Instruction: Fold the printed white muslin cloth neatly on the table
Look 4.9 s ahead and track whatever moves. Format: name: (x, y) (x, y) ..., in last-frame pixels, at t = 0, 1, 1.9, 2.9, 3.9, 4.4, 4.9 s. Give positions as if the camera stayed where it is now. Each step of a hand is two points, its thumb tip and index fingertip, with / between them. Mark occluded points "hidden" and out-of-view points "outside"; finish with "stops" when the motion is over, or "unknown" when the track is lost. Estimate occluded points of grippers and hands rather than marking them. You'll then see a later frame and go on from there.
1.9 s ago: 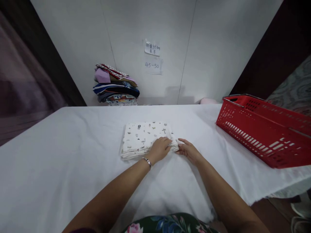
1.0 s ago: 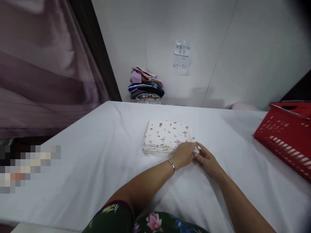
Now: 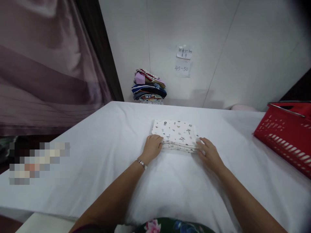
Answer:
left hand: (160, 143)/(164, 140) (162, 143)/(165, 143) (164, 145)/(167, 142) (177, 146)/(176, 142) (163, 145)/(170, 142) (163, 146)/(169, 144) (163, 147)/(169, 147)
right hand: (199, 150)/(196, 144) (187, 146)/(184, 144) (189, 146)/(184, 143) (190, 144)/(186, 142) (191, 148)/(186, 146) (198, 133)/(197, 128) (184, 133)/(187, 129)

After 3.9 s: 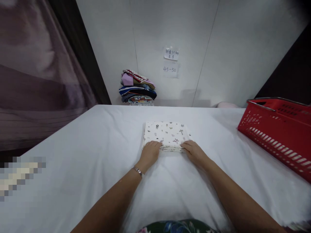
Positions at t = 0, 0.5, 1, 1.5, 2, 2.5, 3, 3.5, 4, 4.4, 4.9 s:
left hand: (156, 149)/(163, 145) (156, 149)/(163, 146) (157, 151)/(162, 149) (157, 150)/(162, 149) (144, 151)/(142, 144) (144, 151)/(141, 150) (145, 151)/(142, 151) (145, 152)/(142, 151) (143, 148)/(143, 151) stops
right hand: (185, 148)/(179, 146) (190, 133)/(188, 128) (177, 134)/(179, 129) (174, 134)/(176, 129) (151, 147)/(149, 144) (149, 147)/(146, 148) (150, 145)/(148, 148) (148, 149)/(145, 149) stops

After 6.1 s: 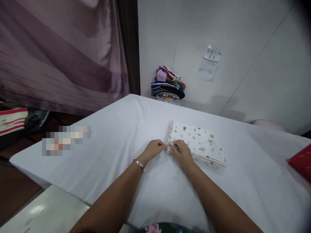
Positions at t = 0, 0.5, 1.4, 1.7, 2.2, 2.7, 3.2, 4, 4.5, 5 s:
left hand: (167, 146)/(164, 149) (167, 146)/(166, 149) (167, 145)/(166, 148) (170, 149)/(166, 150) (167, 149)/(165, 151) (166, 149)/(166, 149) (169, 146)/(167, 147) (167, 146)/(173, 146) stops
right hand: (173, 146)/(172, 147) (172, 147)/(171, 146) (173, 147)/(172, 146) (173, 146)/(171, 146) (173, 147)/(171, 147) (172, 149)/(170, 149) (180, 155)/(175, 147) (209, 164)/(204, 157) (183, 151)/(180, 149) (188, 153)/(181, 148)

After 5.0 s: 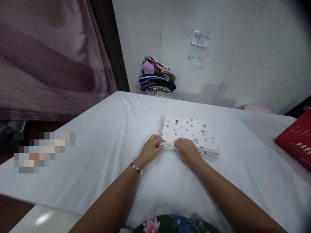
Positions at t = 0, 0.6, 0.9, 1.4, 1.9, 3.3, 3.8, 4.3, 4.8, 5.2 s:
left hand: (162, 146)/(165, 143) (161, 147)/(165, 144) (161, 146)/(165, 144) (162, 145)/(165, 143) (163, 144)/(165, 142) (163, 144)/(165, 141) (163, 144)/(165, 142) (162, 144)/(164, 142) (177, 141)/(179, 142) (181, 143)/(181, 146)
right hand: (182, 147)/(174, 143) (182, 147)/(176, 142) (186, 148)/(180, 142) (217, 153)/(215, 146) (216, 144)/(221, 154) (223, 155)/(220, 156) (219, 153)/(216, 149) (219, 154)/(215, 150) (208, 148)/(203, 148) (206, 149)/(203, 149)

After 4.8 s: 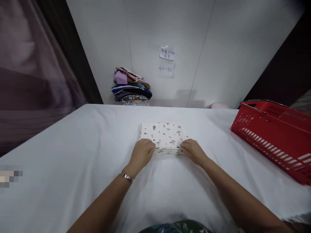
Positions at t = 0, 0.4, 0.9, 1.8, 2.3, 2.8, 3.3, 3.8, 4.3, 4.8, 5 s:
left hand: (154, 147)/(156, 148) (159, 148)/(159, 151) (158, 148)/(159, 152) (158, 149)/(159, 152) (158, 151)/(160, 153) (152, 147)/(148, 154) (141, 145)/(138, 148) (139, 144)/(138, 149) (140, 148)/(138, 151) (142, 133)/(141, 137) (144, 131)/(142, 134)
right hand: (182, 147)/(179, 149) (182, 148)/(179, 149) (182, 148)/(178, 147) (183, 149)/(179, 150) (181, 149)/(176, 145) (175, 158)/(168, 149) (175, 158)/(169, 150) (148, 150)/(145, 151) (142, 151)/(142, 154) (142, 155)/(139, 154) (143, 155)/(137, 152)

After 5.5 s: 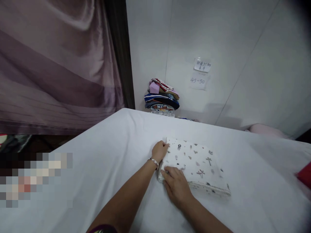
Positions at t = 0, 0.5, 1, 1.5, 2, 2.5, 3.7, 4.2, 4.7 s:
printed white muslin cloth: (192, 164) (192, 163) (190, 162) (188, 175) (189, 177) (188, 174) stops
left hand: (168, 144)/(166, 147) (171, 145)/(164, 146) (173, 153)/(163, 146) (169, 158)/(163, 146) (177, 168)/(172, 152) (177, 167)/(173, 152) (177, 166)/(174, 153) (177, 171)/(174, 157) (177, 168)/(174, 158)
right hand: (166, 180)/(160, 172) (172, 178)/(168, 166) (215, 170)/(220, 161) (208, 175)/(209, 160) (163, 149)/(164, 139) (162, 149)/(163, 141) (181, 185)/(181, 164) (197, 166)/(201, 156) (202, 182)/(201, 168)

